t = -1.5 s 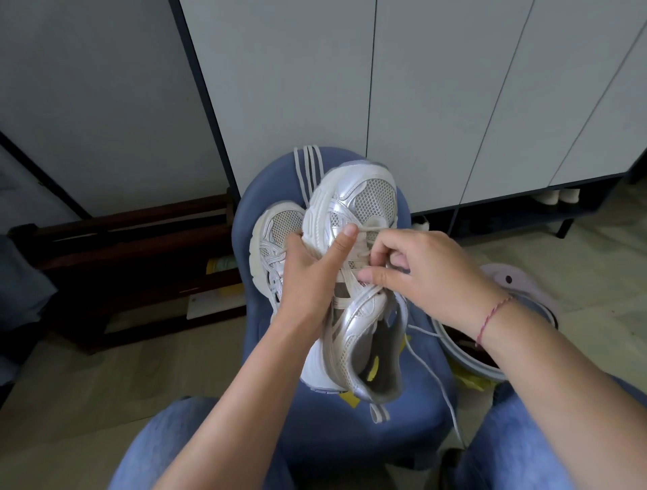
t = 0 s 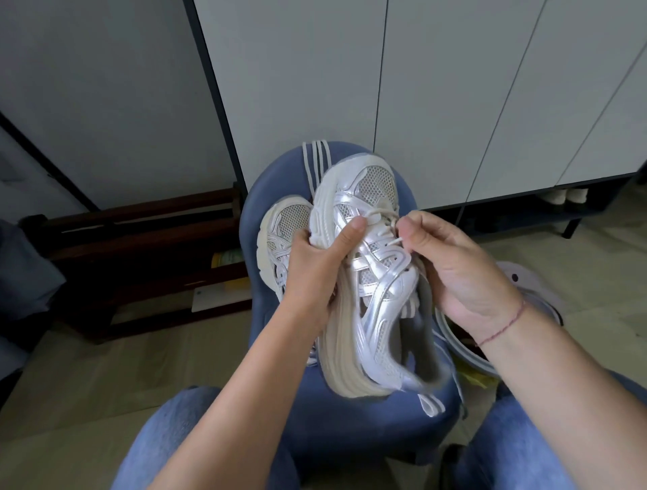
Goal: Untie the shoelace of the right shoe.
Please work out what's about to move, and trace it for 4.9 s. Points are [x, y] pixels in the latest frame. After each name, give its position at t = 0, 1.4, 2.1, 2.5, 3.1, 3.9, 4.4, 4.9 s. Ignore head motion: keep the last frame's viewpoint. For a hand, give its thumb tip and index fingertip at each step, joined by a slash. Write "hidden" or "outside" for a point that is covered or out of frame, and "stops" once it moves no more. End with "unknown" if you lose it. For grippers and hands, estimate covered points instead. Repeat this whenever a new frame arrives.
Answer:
white and silver sneaker: [372, 278] [373, 307] [370, 306] [371, 308] [367, 303] stops
white shoelace: [389, 240] [413, 264] [408, 265] [416, 260] [412, 255] [412, 258] [410, 256] [434, 229]
left hand: [371, 225]/[339, 223] [391, 250]/[348, 231] [390, 243]/[340, 223] [379, 250]/[354, 234] [376, 248]/[352, 229] [379, 249]/[351, 231] stops
right hand: [398, 223]/[409, 243] [396, 273]/[402, 274] [387, 275]/[389, 264] [386, 275]/[407, 270] [416, 224]/[416, 227] [404, 224]/[416, 244] [378, 271]/[387, 260] [461, 171]/[461, 193]

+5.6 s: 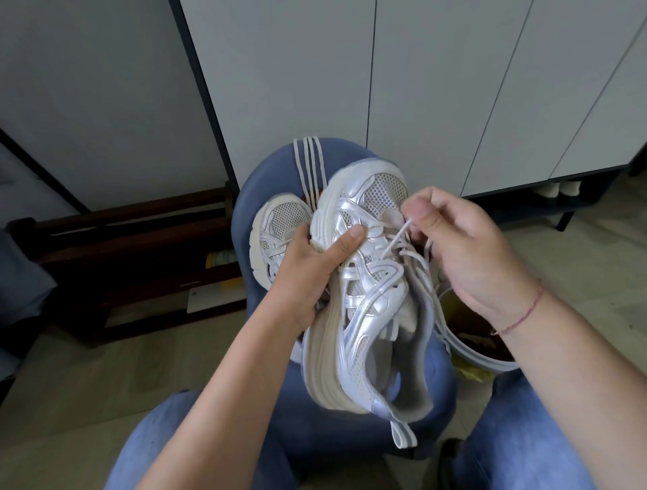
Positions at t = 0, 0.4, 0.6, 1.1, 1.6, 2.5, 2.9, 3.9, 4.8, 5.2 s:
white and silver sneaker: [368, 285] [356, 282] [357, 269] [353, 266] [357, 277] [354, 273] stops
white shoelace: [402, 242] [403, 227] [396, 234] [377, 238] [390, 230] [391, 218] [404, 217] [386, 226] [404, 226] [385, 228]
left hand: [368, 232]/[341, 223] [355, 239]/[335, 222] [343, 229]/[338, 217] [329, 215]/[332, 212] [336, 222]/[340, 218] [325, 215]/[331, 214] stops
right hand: [413, 196]/[409, 222] [428, 196]/[427, 210] [419, 209]/[407, 214] [374, 240]/[381, 239] [403, 204]/[406, 217] [405, 207]/[406, 237] [447, 180]/[453, 199] [384, 220]/[380, 245] [437, 185]/[445, 209] [385, 219]/[381, 239]

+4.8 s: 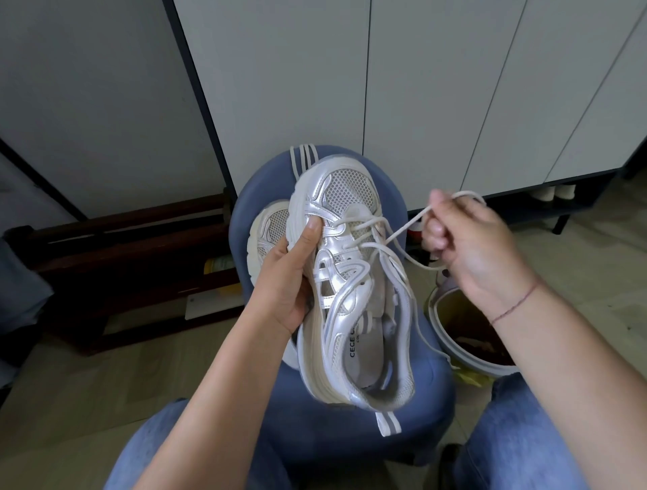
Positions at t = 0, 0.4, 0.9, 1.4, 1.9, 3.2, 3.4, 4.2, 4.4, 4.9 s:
white and silver sneaker: [349, 280] [348, 281] [337, 275] [334, 282] [345, 291] [350, 291] [351, 293] [345, 286] [345, 286] [350, 289]
white shoelace: [399, 232] [380, 234] [403, 251] [366, 242] [362, 250] [380, 252] [384, 252] [385, 227] [389, 247] [385, 258]
left hand: [321, 222]/[330, 222] [322, 223]/[329, 222] [313, 221]/[321, 219] [317, 220]/[315, 222] [337, 227]/[333, 233] [343, 230]/[337, 233] [342, 228]/[337, 237] [329, 227]/[328, 228] [331, 227]/[330, 232] [343, 228]/[333, 241]
right hand: [431, 192]/[439, 216] [380, 226]/[377, 245] [431, 201]/[430, 229] [375, 229]/[365, 239] [350, 260]/[378, 266] [382, 228]/[394, 246] [352, 249]/[373, 259] [402, 199]/[414, 223] [401, 242]/[394, 227] [345, 259]/[370, 256]

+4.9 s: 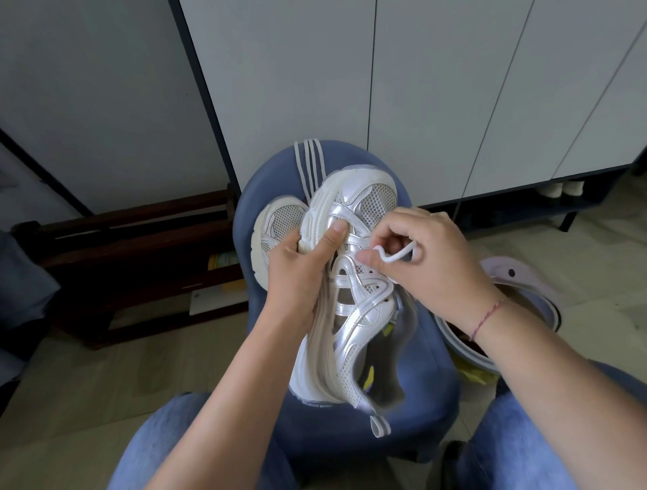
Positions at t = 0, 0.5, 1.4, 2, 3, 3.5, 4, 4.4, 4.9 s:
white shoelace: [390, 255] [396, 239] [387, 248] [385, 244] [394, 254] [375, 243] [381, 235] [408, 227] [380, 235]
right hand: [350, 255]/[375, 253] [396, 220]/[402, 216] [362, 250]/[376, 244] [383, 214]/[394, 226] [397, 223]/[402, 221] [359, 233]/[377, 246] [379, 222]/[383, 231] [450, 177]/[457, 202] [357, 242]/[375, 226]

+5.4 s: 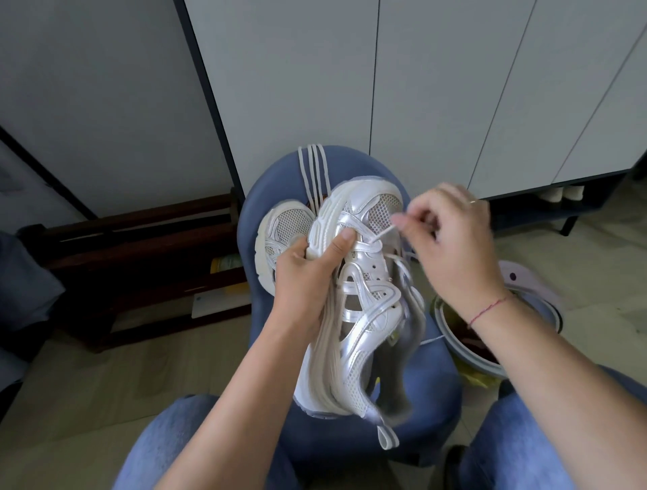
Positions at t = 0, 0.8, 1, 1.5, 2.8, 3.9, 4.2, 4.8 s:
white and silver sneaker: [362, 296] [357, 295] [356, 296] [359, 296] [362, 301] [343, 288] [345, 286] [350, 285]
white shoelace: [390, 237] [395, 227] [396, 232] [389, 240] [382, 243] [398, 247] [382, 250] [420, 209]
left hand: [360, 225]/[340, 238] [351, 231]/[342, 235] [349, 233]/[341, 238] [354, 231]/[343, 238] [354, 236]/[347, 242] [329, 228]/[335, 233] stops
right hand: [394, 207]/[410, 219] [419, 190]/[431, 207] [412, 210]/[422, 214] [386, 211]/[399, 224] [363, 236]/[387, 245] [410, 216]/[410, 229] [378, 227]/[386, 253] [447, 190]/[445, 203]

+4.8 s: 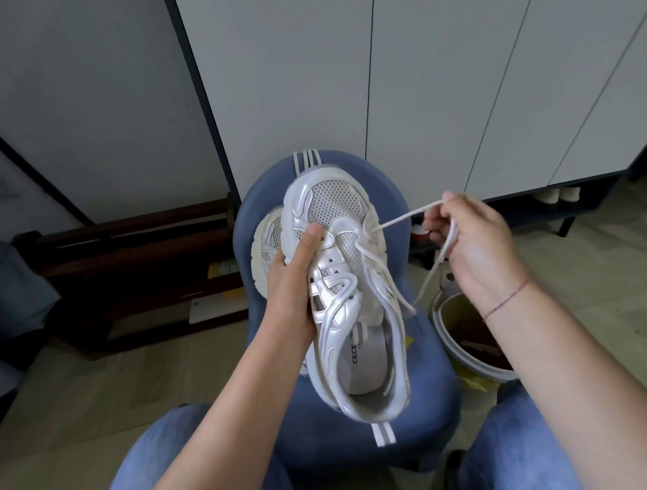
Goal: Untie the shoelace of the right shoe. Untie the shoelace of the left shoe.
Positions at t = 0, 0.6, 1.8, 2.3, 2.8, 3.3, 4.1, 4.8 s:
white and silver sneaker: [346, 291] [343, 290] [340, 287] [333, 285] [340, 292] [337, 288] [331, 284] [294, 288]
white shoelace: [414, 214] [379, 243] [406, 264] [453, 219] [405, 233] [434, 242] [464, 288] [382, 318]
left hand: [324, 230]/[328, 236] [328, 227]/[326, 231] [326, 225]/[320, 226] [315, 222]/[311, 227] [332, 230]/[324, 227] [323, 225]/[318, 225] [316, 221]/[317, 223] [281, 226]/[292, 238]
right hand: [442, 195]/[440, 208] [387, 215]/[393, 230] [409, 200]/[412, 229] [481, 174]/[482, 193] [373, 222]/[385, 243] [420, 191]/[429, 221] [423, 202]/[436, 217] [374, 328]/[393, 329]

